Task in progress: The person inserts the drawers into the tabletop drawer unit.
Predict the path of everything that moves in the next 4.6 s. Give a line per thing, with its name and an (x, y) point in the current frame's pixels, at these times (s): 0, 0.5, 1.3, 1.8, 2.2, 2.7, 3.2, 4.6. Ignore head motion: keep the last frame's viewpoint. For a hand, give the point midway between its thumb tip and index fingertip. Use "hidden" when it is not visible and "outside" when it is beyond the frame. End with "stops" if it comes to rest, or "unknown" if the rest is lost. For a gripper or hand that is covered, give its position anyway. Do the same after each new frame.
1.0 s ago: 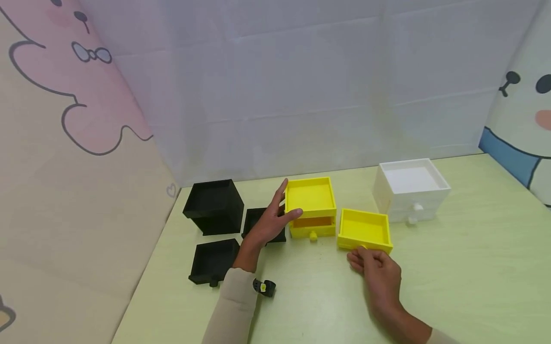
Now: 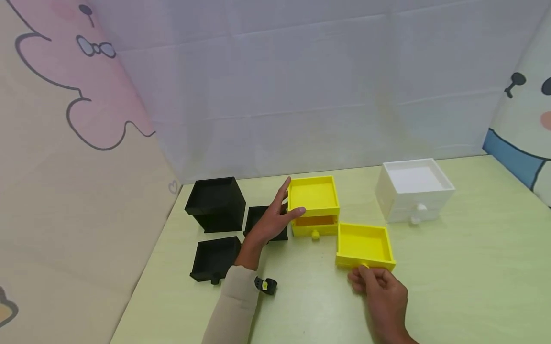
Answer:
yellow drawer with knob: (364, 247) (350, 254) (324, 249) (318, 239) (318, 237) (319, 235) stops
right hand: (359, 266) (346, 275) (320, 271) (315, 262) (314, 261) (314, 257) stops

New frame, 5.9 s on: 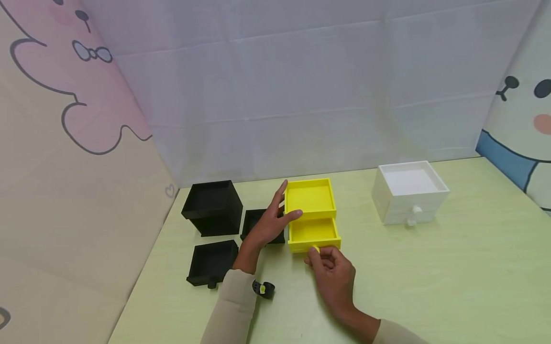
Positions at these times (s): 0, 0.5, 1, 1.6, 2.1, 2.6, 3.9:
right hand: (310, 251) (309, 250) (309, 249) (308, 247) (309, 243) (309, 241) (309, 236)

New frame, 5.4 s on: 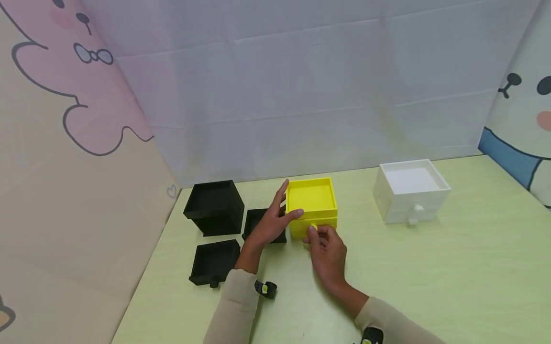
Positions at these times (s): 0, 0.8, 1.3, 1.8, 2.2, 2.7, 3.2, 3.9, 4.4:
right hand: (308, 230) (308, 229) (308, 235) (308, 238) (306, 239) (294, 247) (267, 248) (237, 214) (229, 199)

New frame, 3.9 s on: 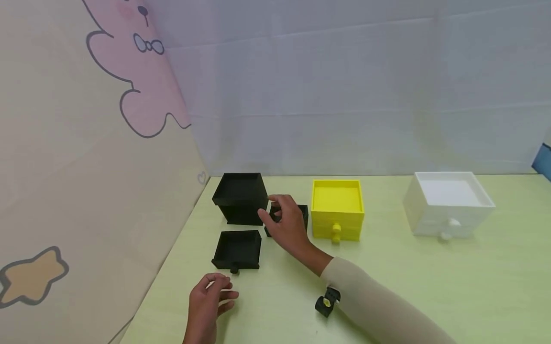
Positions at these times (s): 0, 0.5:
right hand: (262, 204) (256, 190)

